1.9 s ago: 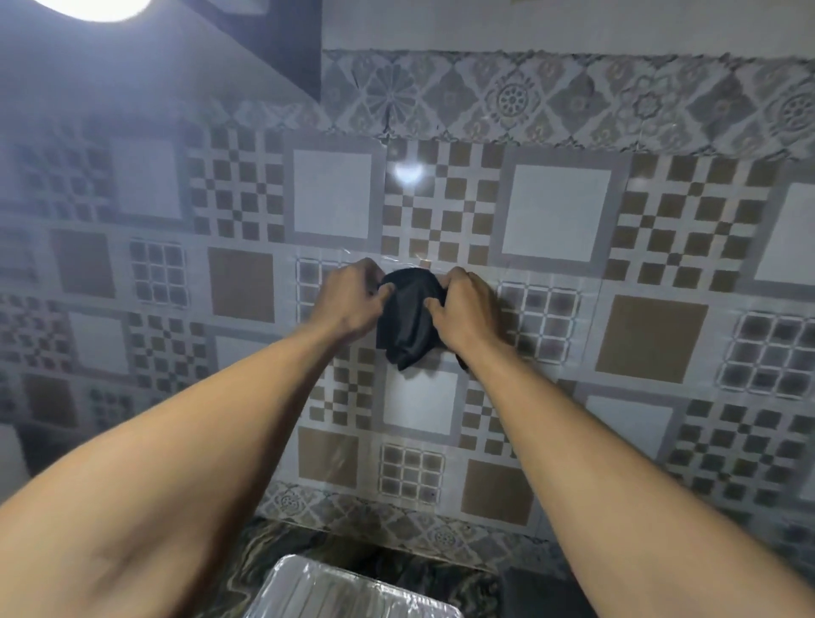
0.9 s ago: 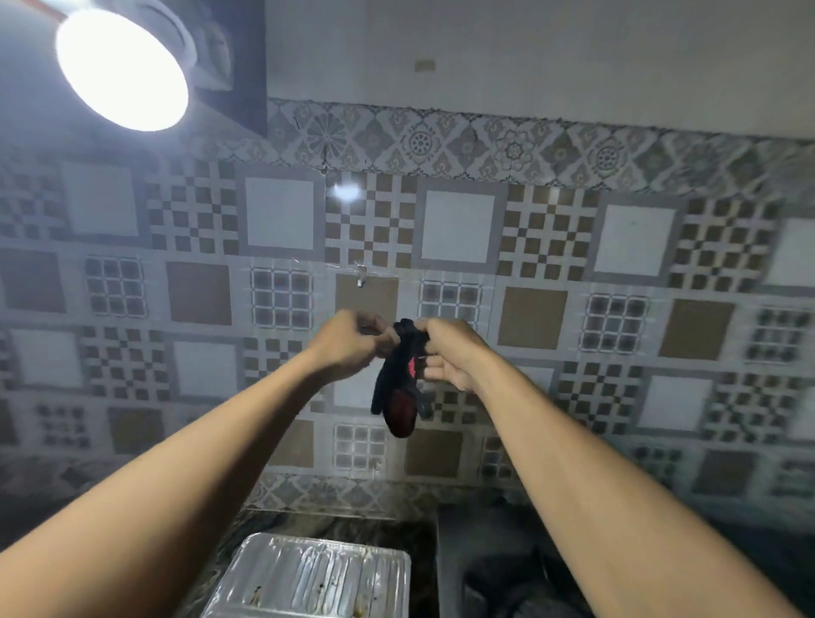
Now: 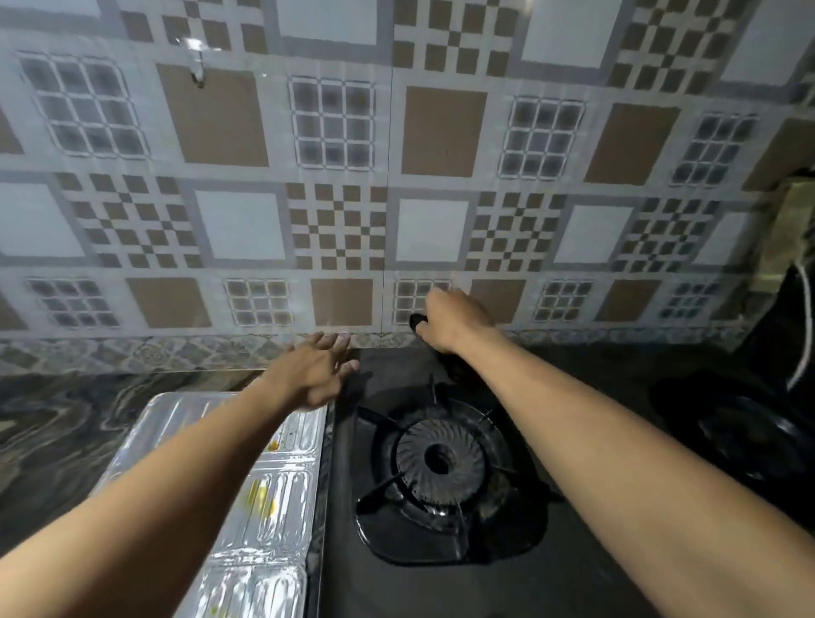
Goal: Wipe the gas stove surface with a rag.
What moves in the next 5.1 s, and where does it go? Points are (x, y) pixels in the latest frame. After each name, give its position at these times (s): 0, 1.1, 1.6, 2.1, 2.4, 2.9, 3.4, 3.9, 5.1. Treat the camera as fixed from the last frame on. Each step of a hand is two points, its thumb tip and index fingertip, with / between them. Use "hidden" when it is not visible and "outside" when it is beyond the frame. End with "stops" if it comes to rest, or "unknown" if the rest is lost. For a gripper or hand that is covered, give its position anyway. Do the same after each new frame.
dark rag with a hanging loop: (433, 339) (414, 359) (385, 366) (474, 360) (472, 364) (544, 354) (510, 388) (564, 397) (573, 435)
left hand: (356, 360)/(347, 333) (377, 381)/(352, 348) (376, 384)/(344, 349) (425, 363)/(397, 330) (461, 359)/(440, 335) (501, 384)/(462, 340) (500, 377)/(460, 343) (509, 389)/(468, 348) (496, 397)/(490, 374)
right hand: (423, 321)/(438, 330) (424, 362)/(396, 345) (393, 363)/(360, 352) (478, 361)/(458, 336) (477, 362)/(467, 336) (545, 355)/(546, 331) (526, 384)/(507, 360) (571, 403)/(563, 372) (582, 442)/(575, 404)

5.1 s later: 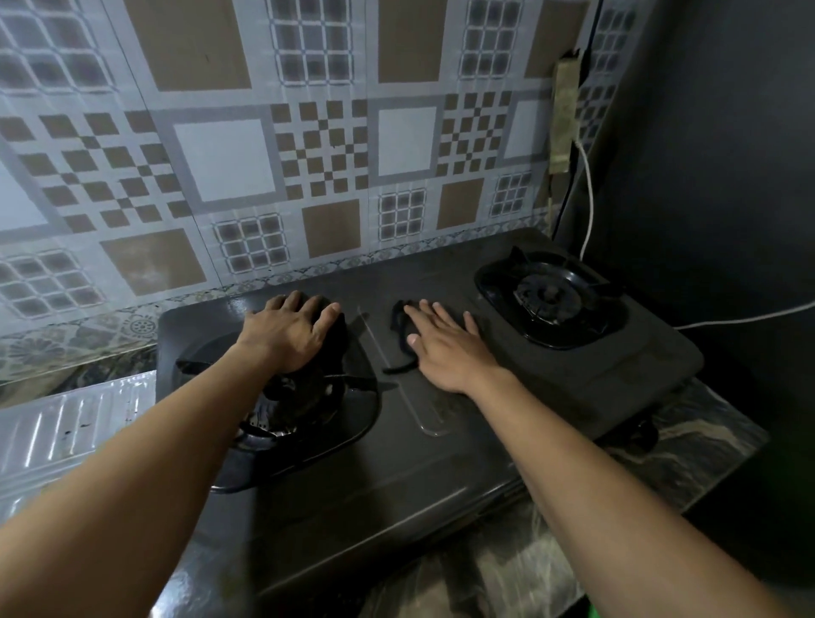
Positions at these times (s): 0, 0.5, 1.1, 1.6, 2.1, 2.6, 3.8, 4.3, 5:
dark rag with a hanging loop: (409, 330) (461, 347) (501, 370) (469, 356) (437, 288) (443, 254) (516, 223) (438, 247) (385, 304)
left hand: (331, 315)/(330, 297) (334, 315)/(332, 298) (336, 315)/(333, 300) (355, 297)/(335, 286) (399, 297)/(380, 272) (422, 291)/(399, 270) (435, 291)/(401, 266) (429, 288)/(386, 266) (369, 305)/(349, 281)
right hand: (414, 333)/(408, 303) (466, 354)/(464, 322) (508, 378)/(507, 343) (478, 365)/(471, 330) (441, 298)/(444, 270) (451, 253)/(444, 249) (485, 227)/(519, 217) (435, 249)/(429, 237) (394, 307)/(383, 283)

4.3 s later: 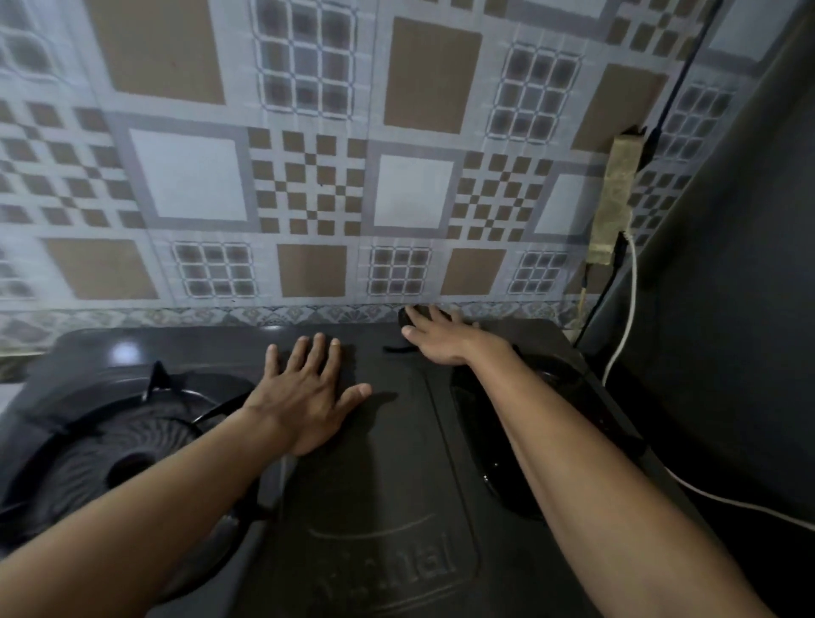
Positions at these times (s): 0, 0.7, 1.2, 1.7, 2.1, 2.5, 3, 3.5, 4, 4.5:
dark rag with a hanging loop: (415, 324) (313, 388) (341, 387) (328, 427) (298, 464) (308, 514) (381, 573) (510, 595) (639, 548) (637, 533)
left hand: (369, 384)/(336, 336) (280, 391)/(276, 349) (237, 396)/(245, 353) (235, 411)/(242, 359) (242, 445)/(230, 380) (243, 467)/(228, 396) (246, 485)/(237, 407) (243, 469)/(250, 407) (245, 467)/(245, 451) (239, 459)/(246, 457)
right hand: (407, 327)/(410, 307) (319, 397)/(322, 359) (335, 393)/(347, 352) (327, 437)/(337, 388) (298, 475)/(306, 418) (303, 531)/(322, 461) (382, 596)/(405, 516) (516, 610)/(526, 538) (652, 558)/(660, 514) (652, 548)/(655, 502)

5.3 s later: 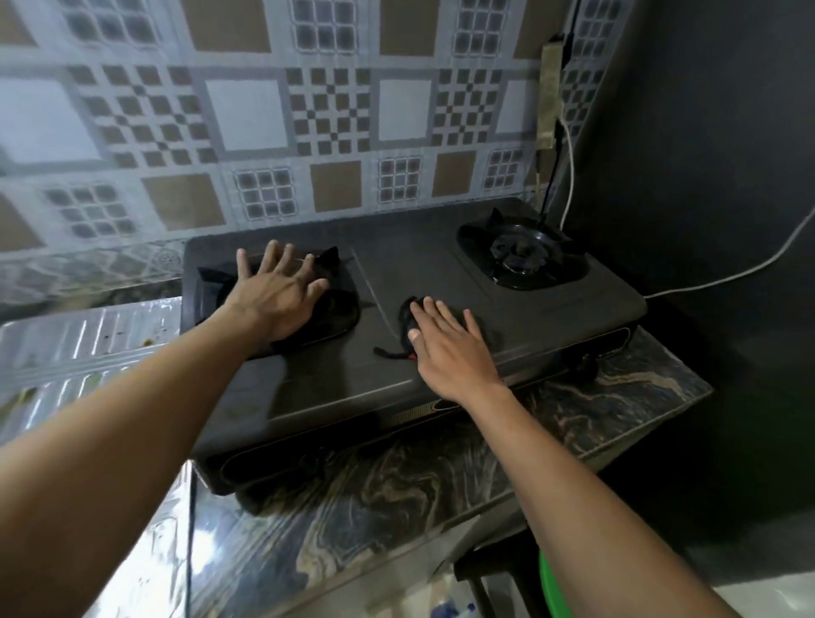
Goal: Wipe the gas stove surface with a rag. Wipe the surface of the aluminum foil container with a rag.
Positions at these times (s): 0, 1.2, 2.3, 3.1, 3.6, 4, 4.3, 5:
dark rag with a hanging loop: (415, 326) (328, 361) (297, 391) (195, 433) (190, 350) (111, 357) (17, 390) outside
left hand: (319, 281)/(309, 252) (266, 313)/(251, 272) (277, 317)/(255, 276) (216, 284)/(224, 268) (151, 347)/(172, 333) (79, 315)/(83, 340) outside outside
right hand: (414, 326)/(416, 299) (310, 370)/(320, 329) (286, 399)/(283, 365) (195, 430)/(168, 407) (192, 318)/(168, 303) (94, 312)/(102, 294) (17, 327)/outside (17, 354)/outside

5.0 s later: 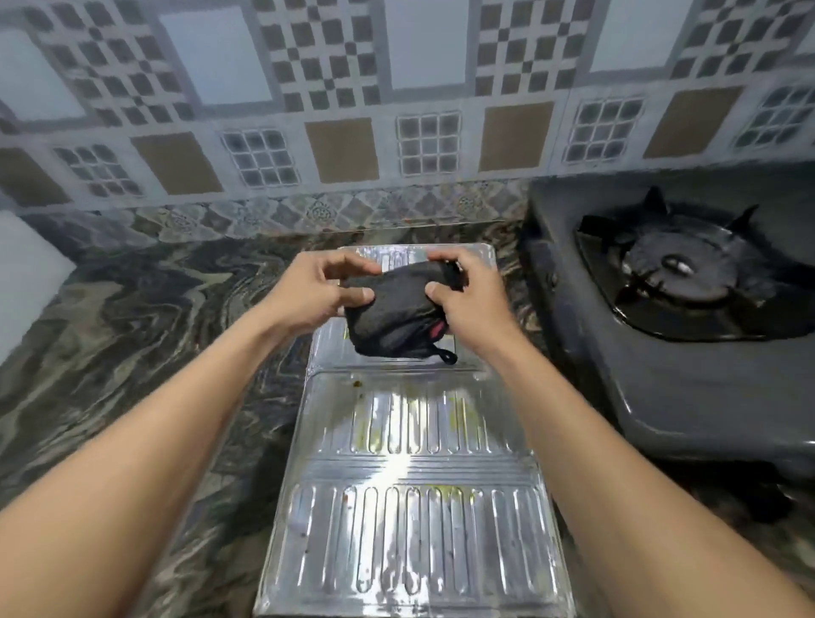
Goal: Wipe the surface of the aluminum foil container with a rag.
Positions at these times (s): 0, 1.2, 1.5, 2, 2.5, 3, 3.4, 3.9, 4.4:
dark rag with a hanging loop: (397, 310) (370, 279) (379, 286) (387, 272) (433, 271) (409, 274) (454, 271) (457, 289) (381, 306)
left hand: (371, 296)/(379, 274) (338, 289)/(339, 254) (338, 290)/(340, 253) (338, 290)/(339, 254) stops
right hand: (432, 285)/(424, 255) (359, 266)/(404, 252) (364, 266)/(394, 237) (369, 264)/(383, 243) (420, 266)/(440, 245) (390, 271)/(404, 252) (441, 266)/(456, 248) (440, 284)/(461, 264) (366, 307)/(377, 282)

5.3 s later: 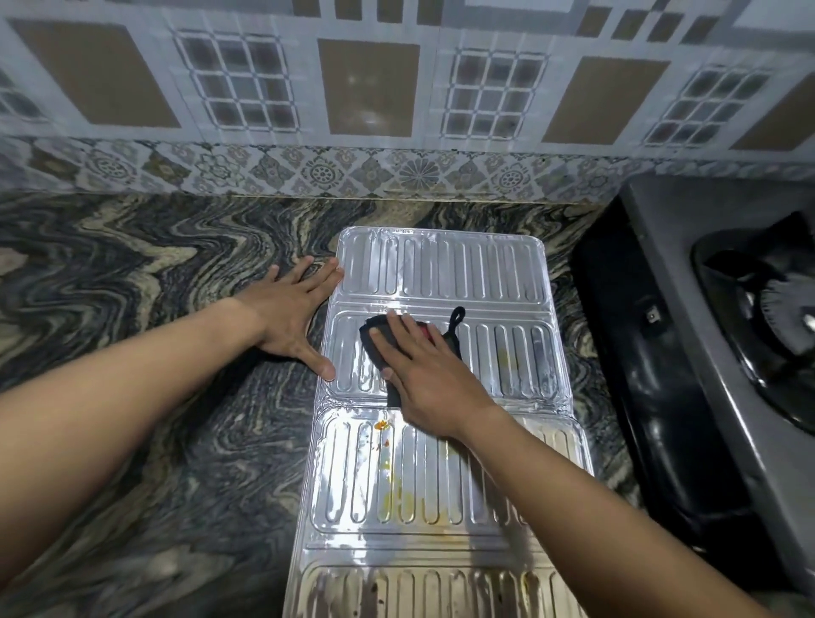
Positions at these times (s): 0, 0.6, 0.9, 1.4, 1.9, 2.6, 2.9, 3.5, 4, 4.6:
dark rag with a hanging loop: (402, 350) (510, 349) (507, 343) (431, 363) (425, 338) (427, 434) (429, 436) (387, 366) (426, 432) (477, 428)
left hand: (338, 379)/(343, 266) (355, 382)/(347, 274) (351, 441)/(342, 314) (357, 445)/(343, 315) (358, 442)/(342, 314) (356, 443)/(340, 313) (346, 481)/(339, 345) (351, 482)/(328, 339) (351, 481)/(327, 336) (366, 499)/(353, 379)
right hand: (388, 367)/(377, 325) (488, 351)/(513, 314) (484, 343)/(500, 304) (417, 384)/(397, 334) (430, 342)/(393, 310) (416, 462)/(404, 410) (412, 458)/(397, 409) (369, 366)/(362, 329) (411, 442)/(399, 393) (462, 433)/(464, 380)

